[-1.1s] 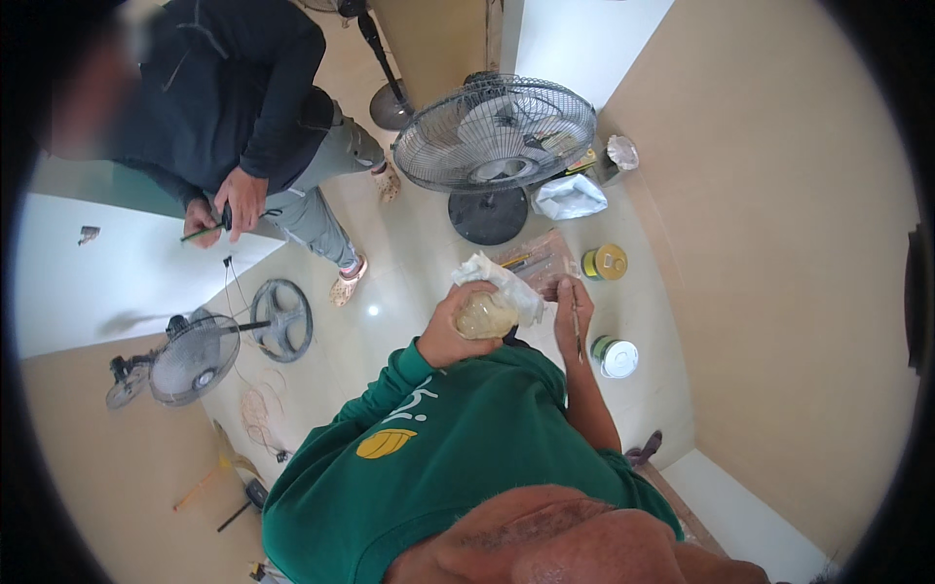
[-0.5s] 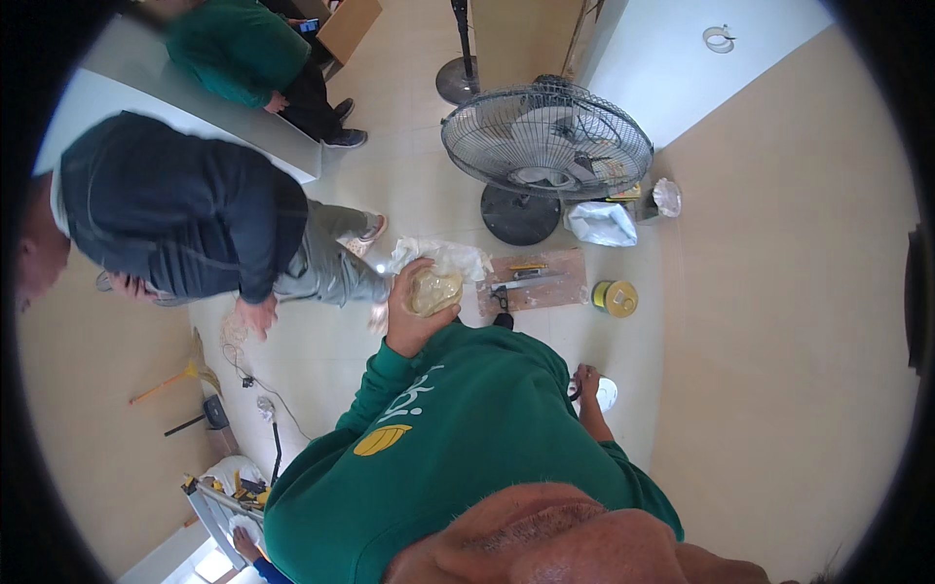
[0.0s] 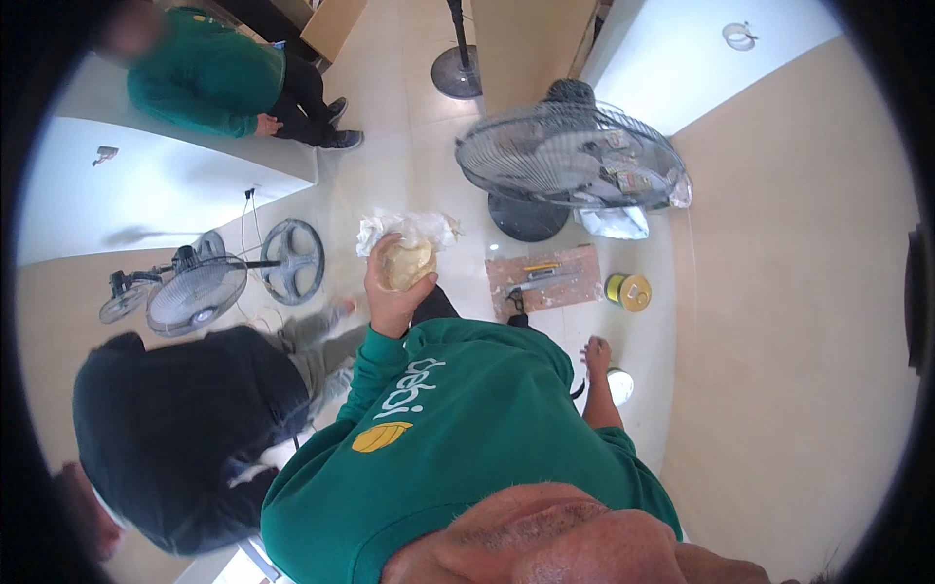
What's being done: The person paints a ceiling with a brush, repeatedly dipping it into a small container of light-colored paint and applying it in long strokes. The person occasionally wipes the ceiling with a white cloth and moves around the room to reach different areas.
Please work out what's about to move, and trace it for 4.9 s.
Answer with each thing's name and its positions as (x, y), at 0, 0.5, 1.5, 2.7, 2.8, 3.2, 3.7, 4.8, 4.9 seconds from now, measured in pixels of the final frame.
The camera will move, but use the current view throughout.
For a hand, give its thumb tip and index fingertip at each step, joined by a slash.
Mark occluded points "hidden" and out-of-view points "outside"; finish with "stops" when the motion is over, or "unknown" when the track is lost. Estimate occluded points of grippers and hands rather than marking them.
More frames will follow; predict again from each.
small clear cup of cream paint: (408, 263) (316, 185) (316, 4) outside outside outside outside outside outside
crumpled white cloth: (409, 228) (317, 158) outside outside outside outside outside outside outside
white plastic bag: hidden hidden (554, 10) (554, 10) (554, 10) (554, 10) (554, 10) outside outside
left hand: (433, 278)/(401, 238) (331, 197)/(316, 164) (327, 5)/outside outside outside outside outside outside outside
right hand: (590, 336)/(589, 337) (528, 316)/(528, 324) (464, 204)/(459, 221) (400, 72)/(397, 79) (396, 68)/(401, 67) (370, 56)/(364, 62) outside outside outside

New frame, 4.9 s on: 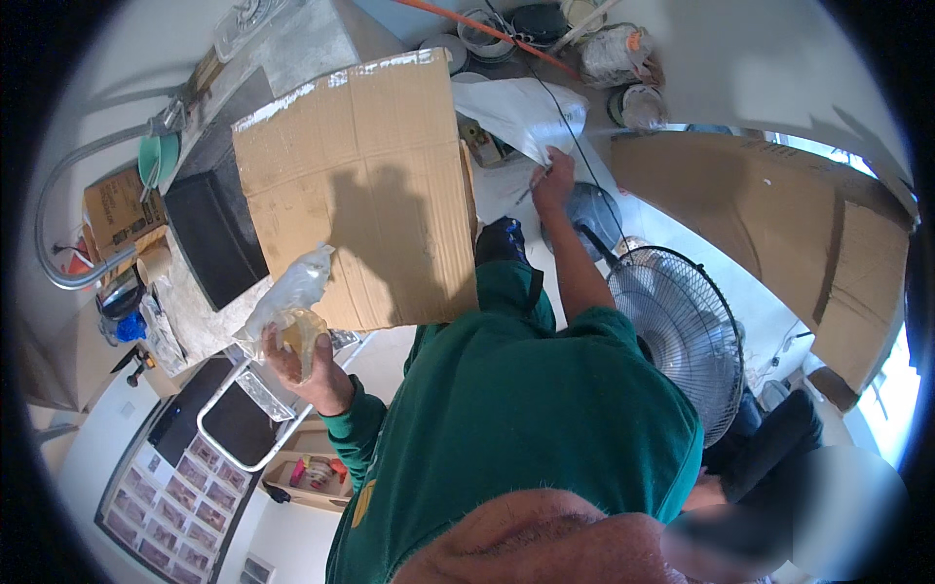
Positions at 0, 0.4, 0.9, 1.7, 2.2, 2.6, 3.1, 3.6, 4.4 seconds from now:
small clear cup of cream paint: (299, 340) (307, 313) (310, 312) (320, 292) (332, 306) (355, 347) (357, 435) (337, 460) (451, 495)
crumpled white cloth: (292, 289) (305, 257) (302, 256) (317, 233) (320, 253) (323, 319) (331, 428) (335, 468) (456, 502)
thin paintbrush: (532, 187) (586, 141) (573, 203) (556, 220) (562, 179) (568, 127) (343, 360) (316, 363) (394, 423)
white plastic bag: (523, 114) (522, 95) (529, 123) (529, 123) (529, 123) hidden hidden hidden hidden
left hand: (323, 337)/(272, 322) (339, 311)/(279, 290) (336, 306)/(281, 288) (348, 291)/(289, 270) (367, 304)/(302, 287) (386, 348)/(327, 333) (370, 437)/(341, 428) (339, 454)/(329, 463) (435, 492)/(456, 500)
right hand: (540, 166)/(549, 145) (582, 129)/(590, 117) (572, 186)/(576, 175) (559, 202)/(562, 189) (545, 185)/(555, 171) (542, 97)/(554, 84) (320, 362)/(313, 355) (322, 381)/(324, 377) (412, 428)/(412, 421)

